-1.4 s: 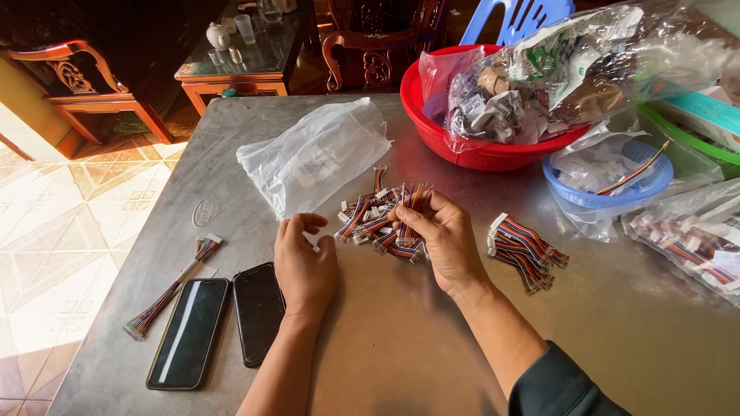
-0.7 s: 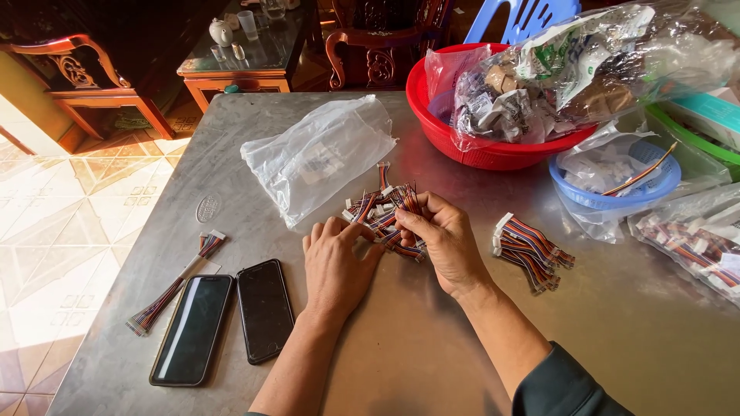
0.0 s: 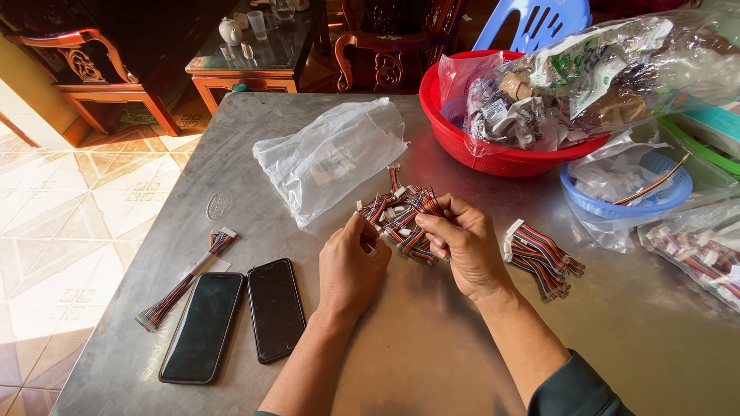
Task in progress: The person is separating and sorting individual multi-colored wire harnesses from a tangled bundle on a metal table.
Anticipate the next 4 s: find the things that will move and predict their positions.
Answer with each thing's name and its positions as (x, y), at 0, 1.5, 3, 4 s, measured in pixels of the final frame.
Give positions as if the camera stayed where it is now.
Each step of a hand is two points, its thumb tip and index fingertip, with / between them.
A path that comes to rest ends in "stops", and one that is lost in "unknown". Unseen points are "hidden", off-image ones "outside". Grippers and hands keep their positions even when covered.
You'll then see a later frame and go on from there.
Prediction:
left hand: (381, 247)/(374, 241) (385, 221)/(386, 203) (392, 231)/(390, 214) (393, 226)/(393, 221)
right hand: (417, 217)/(422, 215) (402, 231)/(405, 224) stops

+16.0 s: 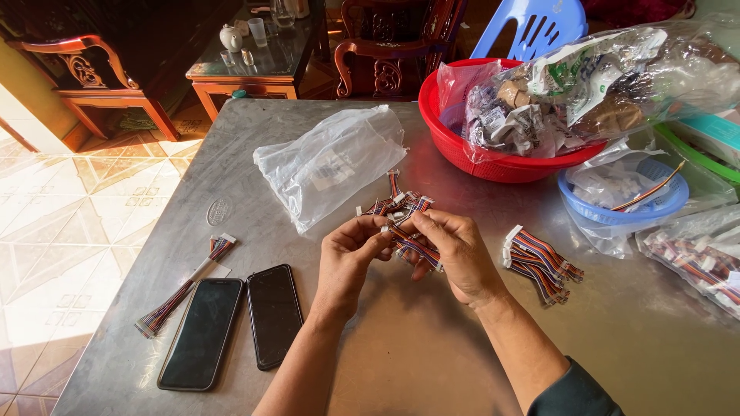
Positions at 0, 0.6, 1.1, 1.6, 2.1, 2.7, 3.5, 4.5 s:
right hand: (411, 213)/(399, 230) (397, 231)/(398, 233) (401, 230)/(406, 231) (412, 236)/(417, 236) (410, 235)/(416, 236) (407, 235)/(415, 235) (409, 235)/(412, 237) (400, 236)/(403, 235)

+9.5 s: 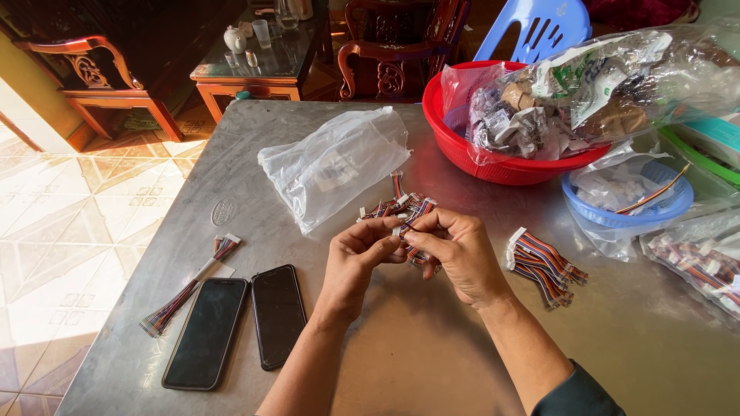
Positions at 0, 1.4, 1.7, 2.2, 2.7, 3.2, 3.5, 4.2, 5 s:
right hand: (406, 235)/(408, 235) (410, 235)/(416, 234) (416, 235)/(422, 235) (415, 236)/(423, 237) (414, 236)/(421, 239) (413, 234)/(416, 237) (411, 234)/(414, 236) (410, 222)/(406, 228) (401, 234)/(405, 233)

